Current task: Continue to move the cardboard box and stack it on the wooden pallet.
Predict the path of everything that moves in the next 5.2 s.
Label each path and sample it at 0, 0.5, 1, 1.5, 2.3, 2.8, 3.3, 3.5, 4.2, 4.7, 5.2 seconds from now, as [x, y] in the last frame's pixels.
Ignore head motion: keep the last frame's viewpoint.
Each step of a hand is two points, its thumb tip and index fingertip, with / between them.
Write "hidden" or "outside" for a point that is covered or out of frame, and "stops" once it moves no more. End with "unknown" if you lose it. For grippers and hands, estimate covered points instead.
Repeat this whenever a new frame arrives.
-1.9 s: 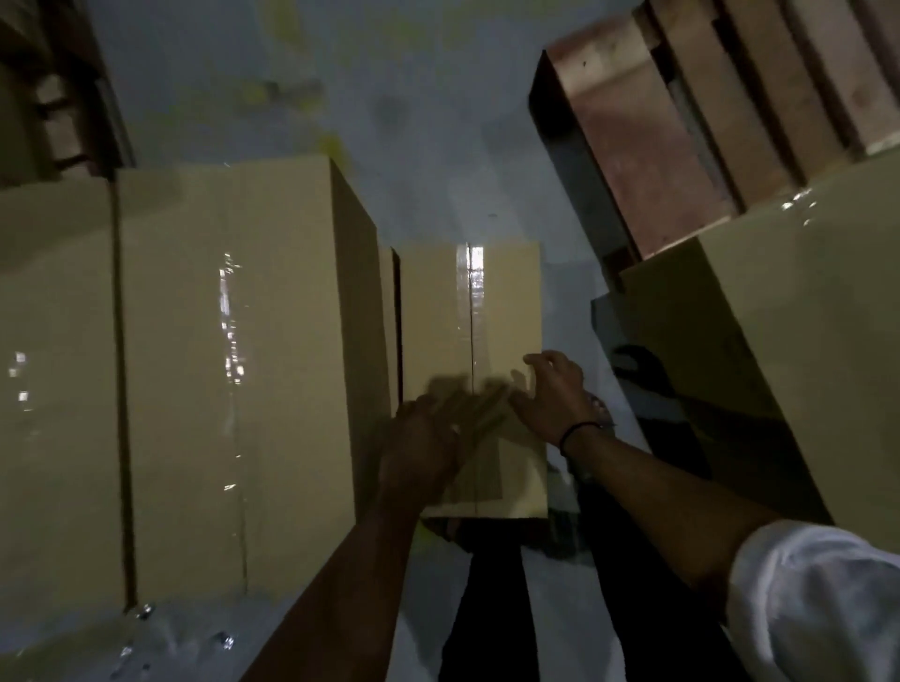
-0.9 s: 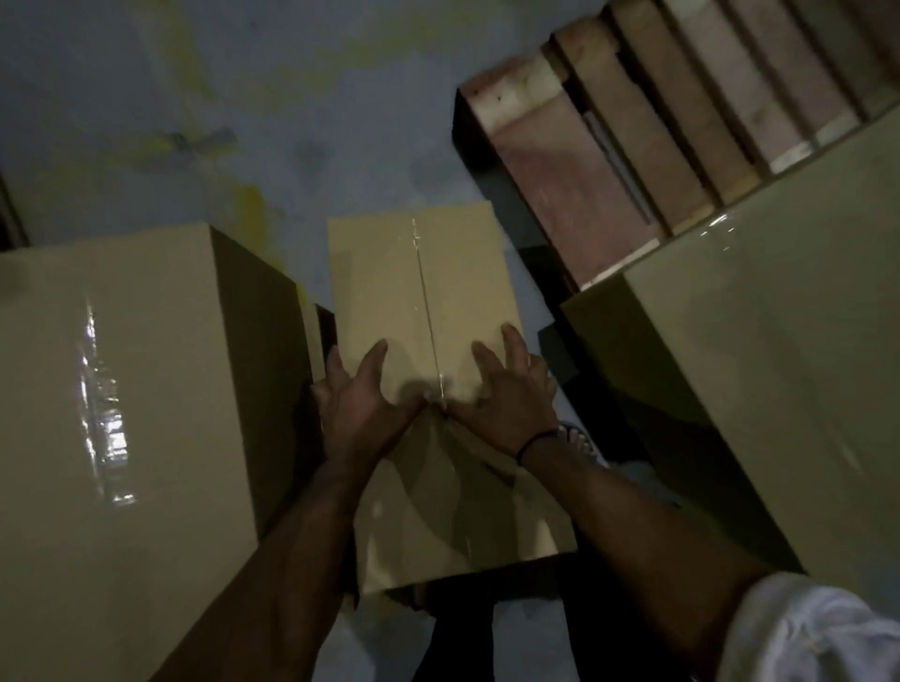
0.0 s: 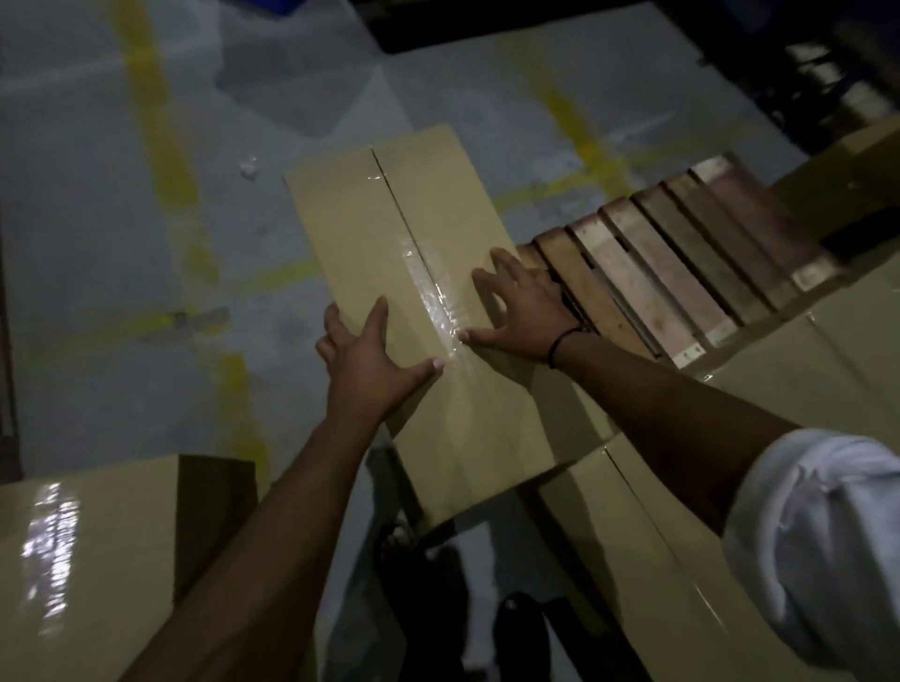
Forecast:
taped brown cardboard box: [443, 321] [499, 314] [505, 330] [502, 327] [498, 323] [497, 326] [494, 327] [496, 327] [494, 328] [499, 331] [528, 332]
left hand: [442, 359]/[381, 296] [495, 338]/[452, 288] [513, 356]/[481, 313] [543, 409]/[505, 351] [578, 469]/[528, 396] [575, 477]/[528, 397] [574, 481]/[526, 401] [574, 480]/[526, 401] [570, 479]/[527, 409] [568, 478]/[524, 413] [488, 446]/[451, 395]
right hand: [461, 338]/[477, 272] [520, 306]/[528, 262] [539, 316]/[543, 274] [572, 363]/[586, 317] [597, 410]/[605, 348] [597, 418]/[604, 349] [597, 421]/[605, 352] [596, 422]/[606, 353] [598, 422]/[612, 390] [597, 409]/[622, 381] [506, 400]/[523, 372]

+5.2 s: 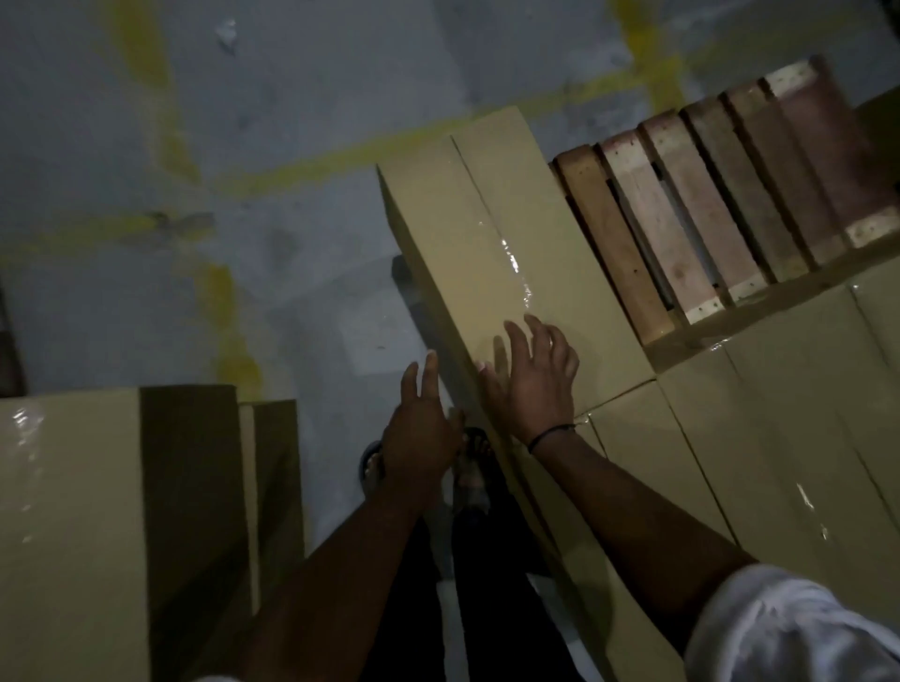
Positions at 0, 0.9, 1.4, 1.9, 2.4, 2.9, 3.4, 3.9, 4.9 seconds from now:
taped brown cardboard box: [98, 534] [98, 534] [138, 545] [184, 508] [307, 303] [519, 153] outside outside outside
left hand: [462, 406]/[429, 350] outside outside outside [82, 374]/outside outside outside outside outside
right hand: [486, 362]/[511, 331] [84, 560]/[137, 490] [48, 663]/[83, 578] [32, 604]/[114, 498] [157, 292]/[284, 179] outside outside outside outside

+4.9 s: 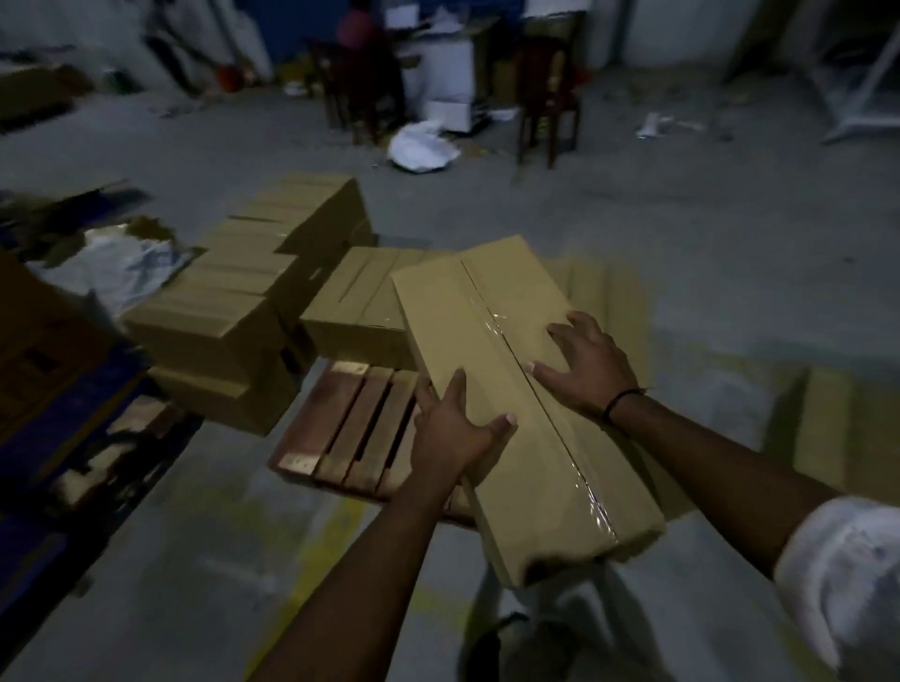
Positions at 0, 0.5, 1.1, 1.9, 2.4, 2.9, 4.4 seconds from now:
taped brown cardboard box: [523, 394] [546, 418] [495, 398] [463, 387] [493, 407] [508, 411] [511, 416]
left hand: [514, 414]/[459, 369] [518, 418]/[491, 371] [471, 382]/[461, 360] [439, 379]/[445, 360] [468, 403]/[468, 384] [485, 409]/[480, 394] [482, 425]/[482, 399]
right hand: [531, 368]/[553, 331] [553, 385]/[591, 364] [504, 385]/[546, 369] [463, 387]/[497, 372] [492, 406]/[522, 391] [507, 410]/[532, 391] [513, 416]/[544, 410]

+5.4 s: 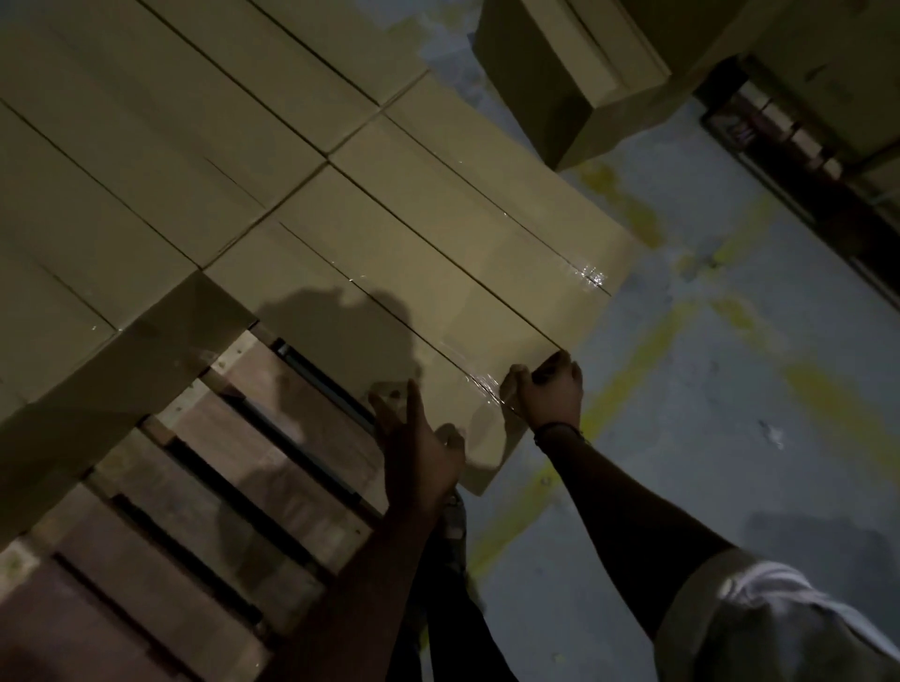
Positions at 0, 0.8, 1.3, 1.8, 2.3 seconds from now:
left hand: [461, 430]/[411, 381] [454, 439]/[408, 379] [243, 680]/[124, 600] unknown
right hand: [515, 372]/[545, 371] [470, 387]/[509, 336] [233, 620]/[265, 458] unknown

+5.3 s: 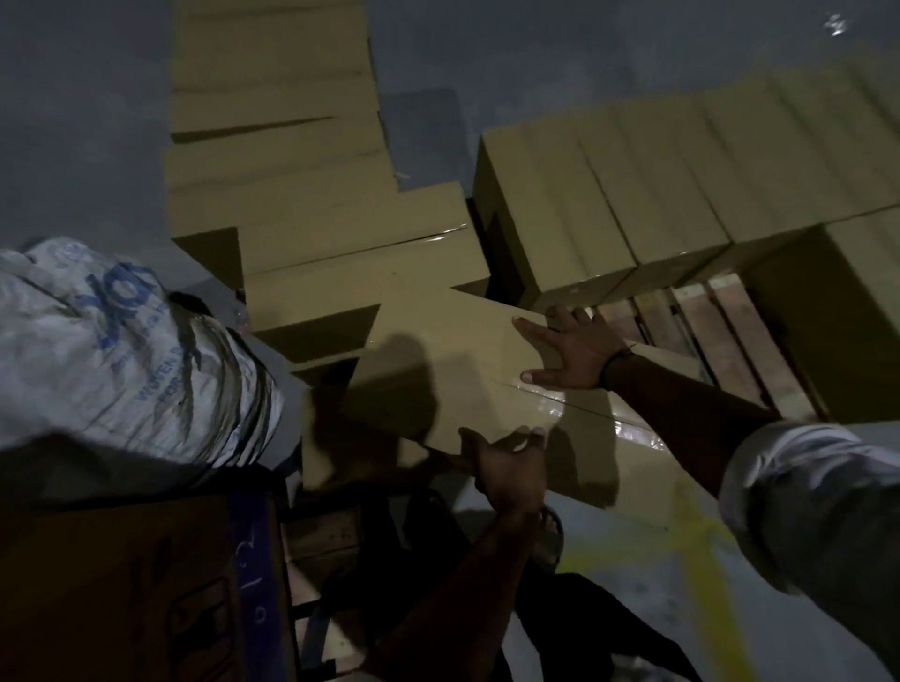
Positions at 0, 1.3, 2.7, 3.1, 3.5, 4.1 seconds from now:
taped brown cardboard box: [520, 401] outside [851, 347] [819, 338] [817, 336] [810, 331]
left hand: [547, 421]/[469, 437] outside outside/[862, 322] [864, 373]/[828, 314] [855, 372]/[831, 317] [840, 381]/[824, 324]
right hand: [526, 376]/[520, 315] outside outside [865, 345]/[872, 306] [865, 341]/[872, 306] [855, 340]/[874, 313]

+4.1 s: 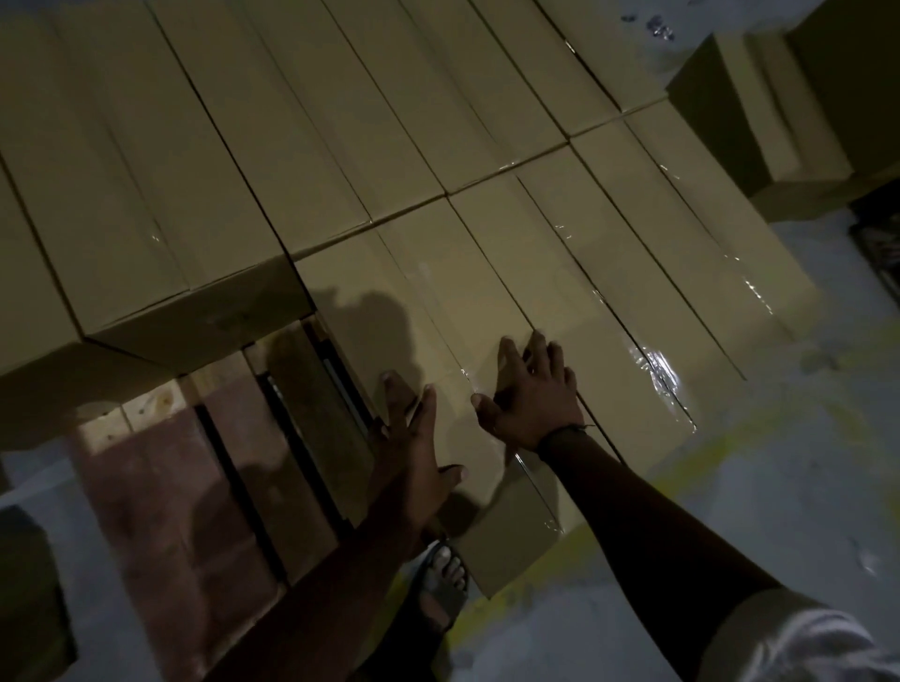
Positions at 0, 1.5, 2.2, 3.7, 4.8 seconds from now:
taped brown cardboard box: [450, 373] [451, 363] [592, 480] outside hidden
left hand: [468, 471]/[425, 383] [519, 555]/[520, 472] outside/[654, 666] outside outside
right hand: [477, 399]/[510, 338] [595, 487]/[599, 487] outside/[844, 590] outside outside

